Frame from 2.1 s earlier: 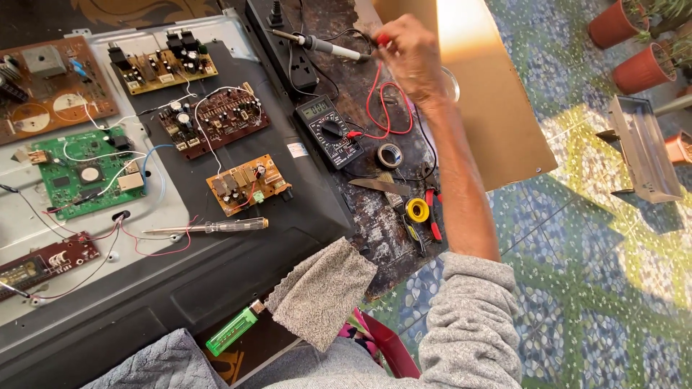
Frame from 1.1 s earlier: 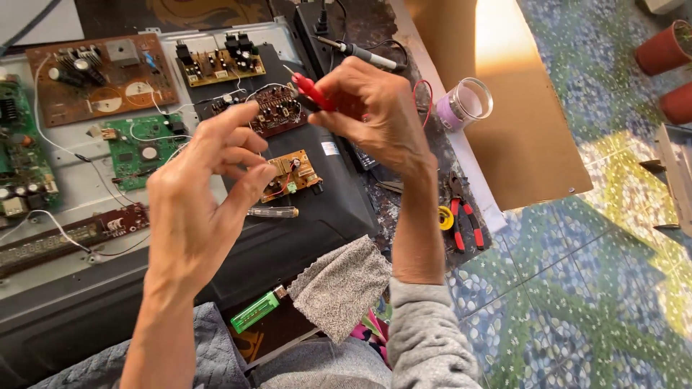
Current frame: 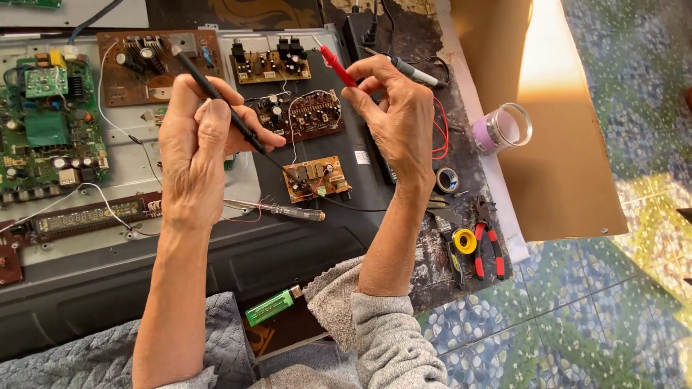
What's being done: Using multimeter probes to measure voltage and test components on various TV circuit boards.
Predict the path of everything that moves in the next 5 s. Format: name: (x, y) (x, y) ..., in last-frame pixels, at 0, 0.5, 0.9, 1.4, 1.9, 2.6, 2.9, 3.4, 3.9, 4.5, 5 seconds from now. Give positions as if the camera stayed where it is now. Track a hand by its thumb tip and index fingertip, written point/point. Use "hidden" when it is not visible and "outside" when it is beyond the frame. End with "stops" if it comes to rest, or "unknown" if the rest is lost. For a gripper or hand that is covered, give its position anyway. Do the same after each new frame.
red multimeter probe: (337, 67) (384, 71) (338, 111) (332, 117) (327, 114) (325, 112) (317, 117) (316, 115) (320, 113) (320, 109) (333, 135)
black multimeter probe: (216, 99) (178, 86) (262, 140) (255, 139) (251, 134) (250, 125) (249, 127) (250, 123) (249, 123) (251, 118) (264, 164)
left hand: (222, 100)/(237, 102) (192, 117)/(190, 67) (238, 165)/(240, 147) (230, 155)/(238, 147) (231, 150)/(236, 145) (223, 138)/(228, 136) (224, 138)/(228, 139) (224, 137)/(227, 138) (223, 136)/(227, 136) (225, 139)/(231, 132) (241, 169)/(244, 167)
right hand: (341, 92)/(347, 81) (383, 93)/(390, 88) (354, 124)/(350, 119) (348, 125)/(346, 118) (339, 126)/(340, 116) (339, 121)/(338, 118) (332, 125)/(334, 122) (332, 125)/(333, 122) (335, 123)/(335, 118) (334, 122)/(335, 113) (349, 135)/(345, 132)

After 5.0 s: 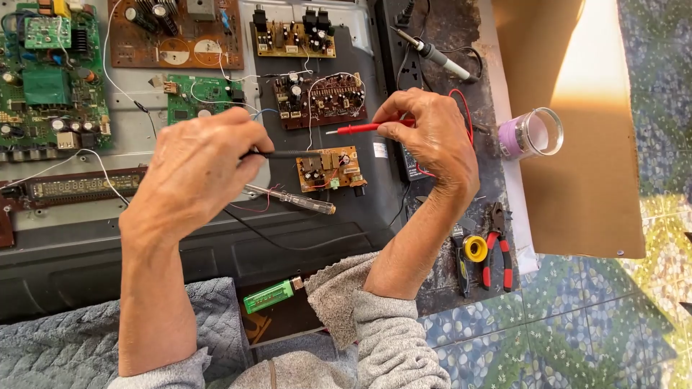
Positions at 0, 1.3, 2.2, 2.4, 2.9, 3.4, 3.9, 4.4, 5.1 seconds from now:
red multimeter probe: (360, 128) (350, 145) (326, 106) (327, 136) (306, 157) (309, 156) (310, 150) (302, 148) (299, 148)
black multimeter probe: (283, 153) (282, 160) (354, 117) (363, 121) (370, 148) (367, 141) (354, 138) (344, 131) (342, 128)
clear-handled tester screwdriver: (292, 199) (292, 199) (292, 199) (292, 199) (311, 213) (360, 221) (464, 262) (460, 266) (460, 266)
flat metal knife blade: (457, 220) (457, 220) (457, 220) (457, 220) (457, 220) (457, 220) (457, 220) (457, 220) (445, 239)
left hand: (258, 156)/(261, 154) (256, 163)/(259, 159) (323, 148)/(326, 137) (331, 148)/(337, 138) (332, 167)/(335, 161) (333, 168)/(339, 152) (331, 160)/(335, 143) (326, 154)/(326, 137) (324, 155)/(323, 136)
right hand: (378, 130)/(374, 127) (371, 144)/(362, 139) (346, 132)/(351, 114) (341, 145)/(346, 119) (327, 216)/(338, 206) (393, 227)/(399, 217) (463, 296)/(469, 294) (448, 271)/(456, 276) (451, 254)/(454, 258)

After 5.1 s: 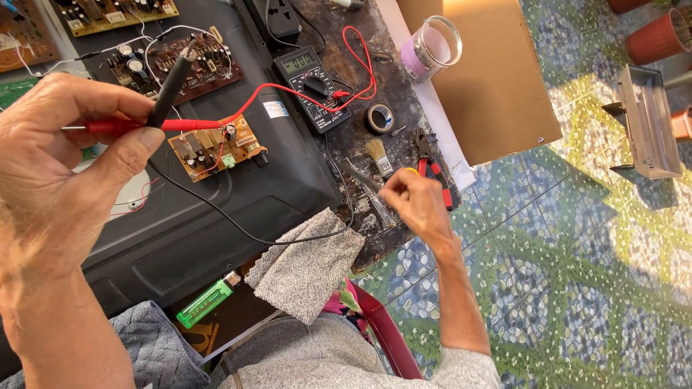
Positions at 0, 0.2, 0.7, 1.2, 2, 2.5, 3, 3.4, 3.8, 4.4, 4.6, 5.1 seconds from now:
red multimeter probe: (121, 128) (125, 128) (135, 129) (111, 107) (92, 101) outside outside outside outside (189, 2) stops
black multimeter probe: (171, 90) (177, 91) (182, 96) (141, 69) (103, 44) (117, 46) (112, 69) (102, 69) (92, 72) (95, 68) (104, 73) (101, 80)
flat metal knife blade: (365, 180) (379, 195) (361, 175) (372, 189) stops
left hand: (163, 127)/(149, 105) (163, 128)/(152, 104) (175, 136)/(165, 112) (143, 114)/(129, 91) (114, 99)/(87, 75) (115, 101)/(98, 85) (97, 115)/(89, 88) (93, 111)/(90, 83) (81, 110)/(79, 84) (80, 116)/(77, 87) (84, 119)/(82, 91) (79, 120)/(77, 95)
right hand: (382, 193)/(386, 197) (389, 203)/(392, 205) (376, 198)/(373, 190) (170, 92)/(148, 85) (186, 107)/(174, 107) (191, 35)/(182, 25) (224, 16)/(217, 4) (228, 23)/(219, 8) (222, 19)/(221, 11) (223, 22)/(219, 13) (226, 24)/(220, 15) (225, 28)/(222, 15)

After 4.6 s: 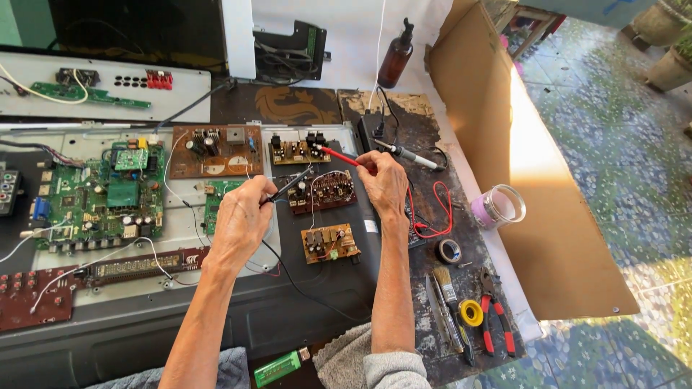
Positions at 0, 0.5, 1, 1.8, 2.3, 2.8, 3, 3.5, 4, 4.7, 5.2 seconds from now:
red multimeter probe: (343, 158) (340, 157) (338, 156) (326, 161) (325, 159) (326, 159) (324, 156) (318, 158) (330, 150) (336, 152) (346, 163)
right hand: (357, 169)/(356, 165) (356, 171)/(357, 165) (354, 170)/(355, 164) (343, 171)/(343, 167) (342, 171)/(342, 166) (342, 170)/(342, 166) (341, 169)/(341, 164) (334, 168)/(335, 164) (346, 163)/(346, 158) (352, 165)/(352, 161) (367, 168)/(365, 164)

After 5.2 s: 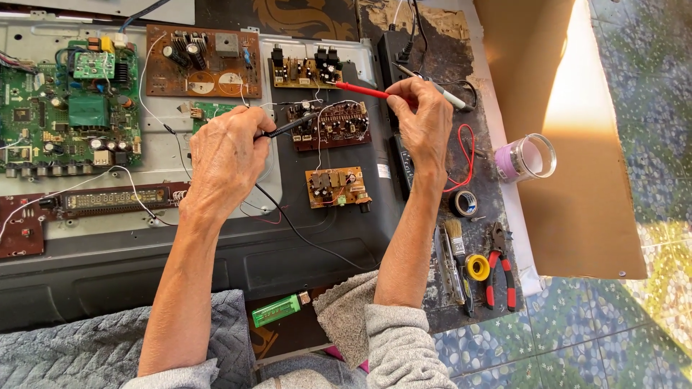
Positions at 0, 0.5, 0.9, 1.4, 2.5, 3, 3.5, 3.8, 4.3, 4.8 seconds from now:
red multimeter probe: (363, 90) (366, 117) (361, 116) (362, 117) (362, 110) (386, 114) (376, 113) (364, 112) (361, 116) (357, 115)
black multimeter probe: (288, 126) (300, 135) (298, 136) (292, 132) stops
left hand: (259, 144)/(270, 131) (276, 149)/(285, 139) (275, 149)/(282, 139) (267, 144)/(274, 137) (270, 140)/(278, 131) (275, 144)/(281, 136) stops
right hand: (388, 98)/(387, 93) (391, 119)/(387, 113) (385, 119)/(380, 113) (385, 119)/(380, 114) (386, 112)/(381, 109) (395, 121)/(402, 117) (385, 120)/(393, 116) (372, 119)/(379, 114) (369, 122)/(376, 117) (368, 121)/(373, 116)

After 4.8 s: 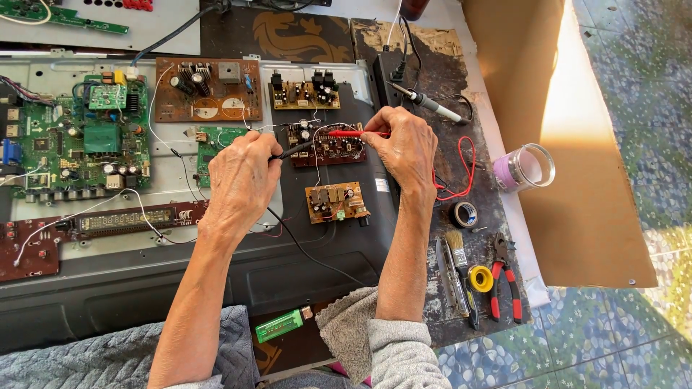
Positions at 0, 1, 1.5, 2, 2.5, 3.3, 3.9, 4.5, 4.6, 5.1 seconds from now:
red multimeter probe: (353, 133) (353, 128) (352, 130) (361, 127) (366, 128) (368, 131) (384, 129) stops
right hand: (363, 138)/(368, 134) (363, 131)/(369, 128) (363, 133)/(368, 131) (367, 132)/(372, 128) (373, 135)/(379, 132) (369, 134)/(374, 131) (396, 134)/(400, 131) (392, 131)/(395, 130) (394, 131)/(398, 130) (399, 133)/(403, 129)

